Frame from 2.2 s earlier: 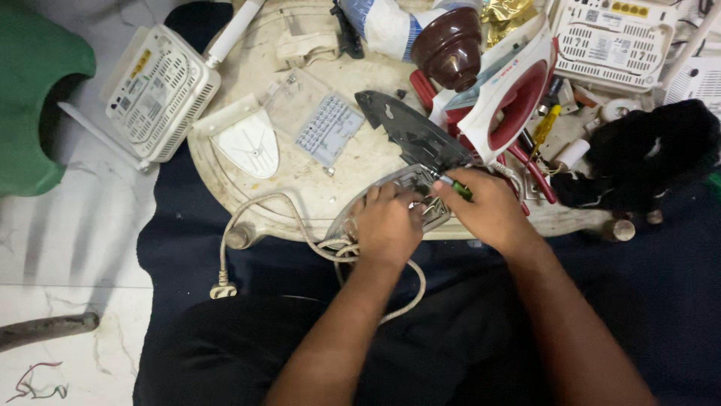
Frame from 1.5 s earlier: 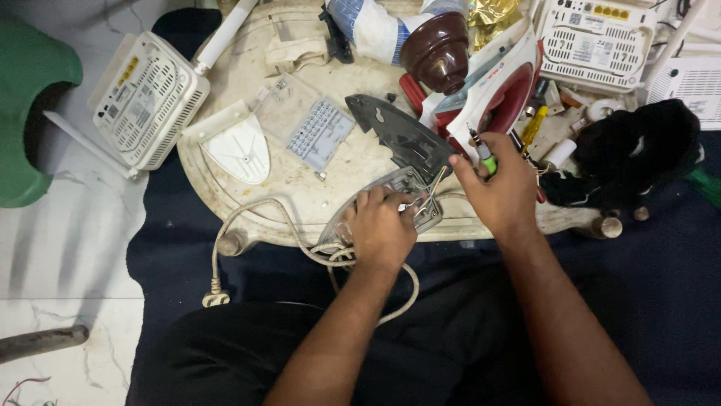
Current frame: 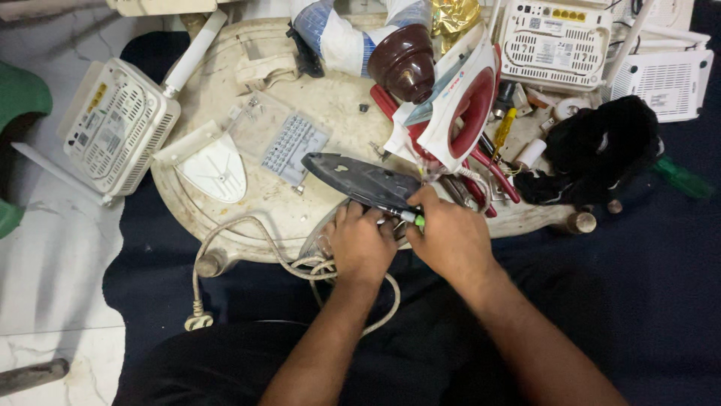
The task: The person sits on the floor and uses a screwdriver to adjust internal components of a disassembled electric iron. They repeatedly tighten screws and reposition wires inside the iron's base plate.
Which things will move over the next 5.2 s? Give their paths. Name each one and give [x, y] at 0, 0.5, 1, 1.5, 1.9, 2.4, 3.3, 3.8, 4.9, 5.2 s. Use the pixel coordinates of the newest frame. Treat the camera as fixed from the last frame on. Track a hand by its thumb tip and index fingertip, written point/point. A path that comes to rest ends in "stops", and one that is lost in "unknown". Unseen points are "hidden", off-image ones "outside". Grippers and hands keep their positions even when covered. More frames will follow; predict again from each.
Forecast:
green-handled screwdriver: [410, 218] [411, 218] [426, 204] [442, 185] [443, 180] [464, 192] [478, 216] [437, 226] [455, 185] [427, 183]
metal iron base plate: [358, 230] [361, 230] [367, 221] [367, 223] [367, 222] [369, 221] [360, 195] [365, 203] [362, 215] [362, 217]
dark gray iron cover plate: [363, 180] [367, 181] [397, 148] [396, 137] [396, 134] [388, 143] [372, 130] [372, 130] [372, 130] [372, 141]
white power cord with plug: [304, 268] [304, 268] [304, 268] [304, 268] [304, 268] [303, 266] [347, 268] [350, 269] [300, 270] [300, 270]
left hand: [388, 226]/[383, 216] [388, 227]/[384, 214] [387, 226]/[389, 217] [389, 227]/[391, 215] [390, 225]/[388, 214] [398, 262]/[368, 183] [378, 234]/[336, 155] [383, 239]/[345, 165] [377, 248]/[362, 177] [390, 240]/[371, 183]
right hand: [408, 226]/[418, 201] [404, 228]/[421, 205] [412, 204]/[436, 201] [425, 190]/[447, 180] [420, 183]/[440, 174] [449, 209]/[458, 191] [475, 240]/[479, 223] [425, 218]/[454, 238] [441, 199]/[451, 195] [409, 189]/[409, 197]

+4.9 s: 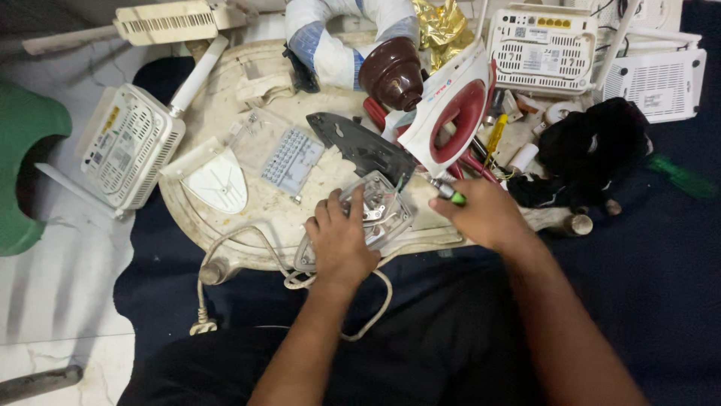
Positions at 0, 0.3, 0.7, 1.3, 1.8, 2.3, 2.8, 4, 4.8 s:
green-handled screwdriver: [449, 193] [421, 191] [418, 189] [417, 190] [420, 190] [419, 186] [419, 184] [419, 189] [410, 192]
left hand: [374, 256]/[357, 187] [386, 247]/[366, 192] [387, 205]/[385, 192] [385, 204]/[382, 196] [387, 205]/[384, 194] [386, 204]/[385, 190] [385, 203]/[384, 192] [387, 209]/[384, 195] [385, 209]/[377, 198]
right hand: [436, 207]/[446, 203] [402, 197]/[404, 206] [397, 193]/[404, 211] [398, 197]/[394, 205] [397, 200]/[397, 201] [396, 199]/[395, 200] [395, 197]/[394, 199] [395, 203]/[393, 200] [387, 204]/[386, 206]

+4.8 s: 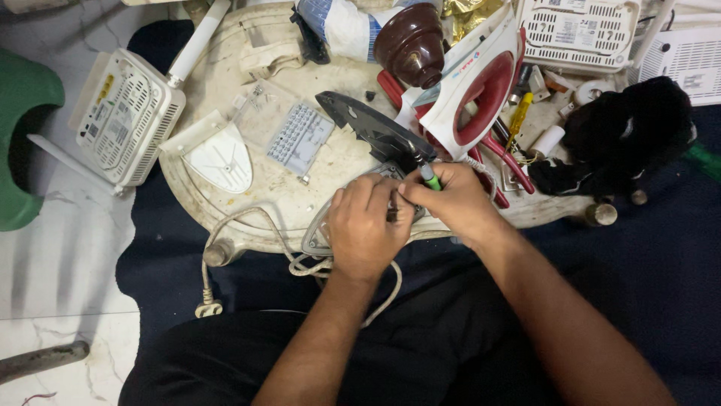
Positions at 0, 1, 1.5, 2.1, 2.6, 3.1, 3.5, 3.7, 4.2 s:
green-handled screwdriver: [428, 175] [425, 177] [424, 174] [427, 176] [434, 175] [433, 170] [440, 162] [437, 168] [436, 168]
left hand: [401, 194]/[394, 182] [405, 202]/[392, 189] [406, 202]/[394, 191] [403, 203]/[390, 195] [375, 186]/[373, 178] [372, 188]/[372, 183] [375, 195]/[375, 188] stops
right hand: [402, 187]/[401, 190] [407, 193]/[405, 192] [407, 190]/[406, 191] [408, 191]/[404, 192] [415, 184]/[427, 179] [416, 173]/[435, 172] [421, 168]/[441, 166] [421, 172]/[435, 169] [418, 178]/[425, 181]

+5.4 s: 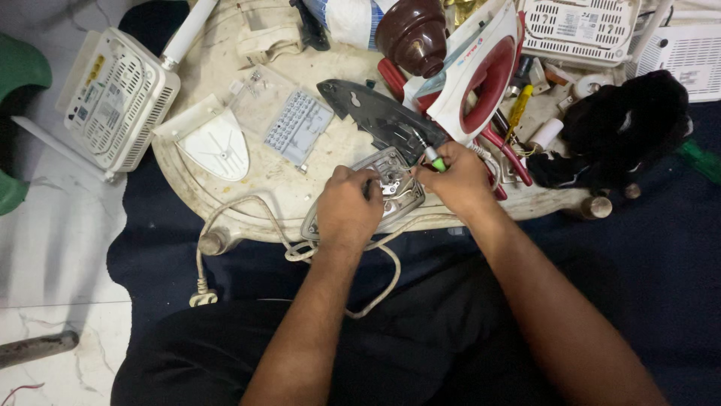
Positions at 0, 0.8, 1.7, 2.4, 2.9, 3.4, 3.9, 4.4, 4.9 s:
green-handled screwdriver: [434, 158] [433, 160] [431, 161] [419, 176] [418, 175] [417, 175] [418, 174] [421, 172] [421, 168]
left hand: [377, 185]/[376, 177] [377, 177]/[378, 169] [398, 197]/[397, 186] [400, 194]/[396, 184] [396, 195]/[400, 186] [386, 197]/[391, 183] [392, 196]/[395, 181] stops
right hand: [414, 171]/[424, 163] [419, 173]/[432, 165] [415, 176]/[435, 165] [410, 190]/[416, 185] [409, 184]/[416, 176] [408, 182]/[410, 172] [408, 181]/[412, 173] [414, 181]/[420, 166] [411, 177]/[419, 166]

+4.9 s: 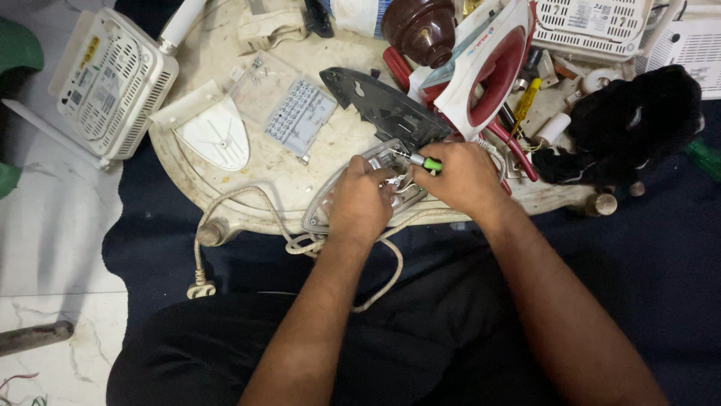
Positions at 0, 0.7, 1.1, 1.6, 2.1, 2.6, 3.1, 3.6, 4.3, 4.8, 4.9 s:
right hand: [412, 170]/[420, 159] [412, 175]/[418, 167] [409, 178]/[414, 173] [405, 178]/[415, 173] [406, 176]/[413, 174] [409, 177]/[418, 176] [408, 176]/[420, 179] [407, 175]/[418, 175] stops

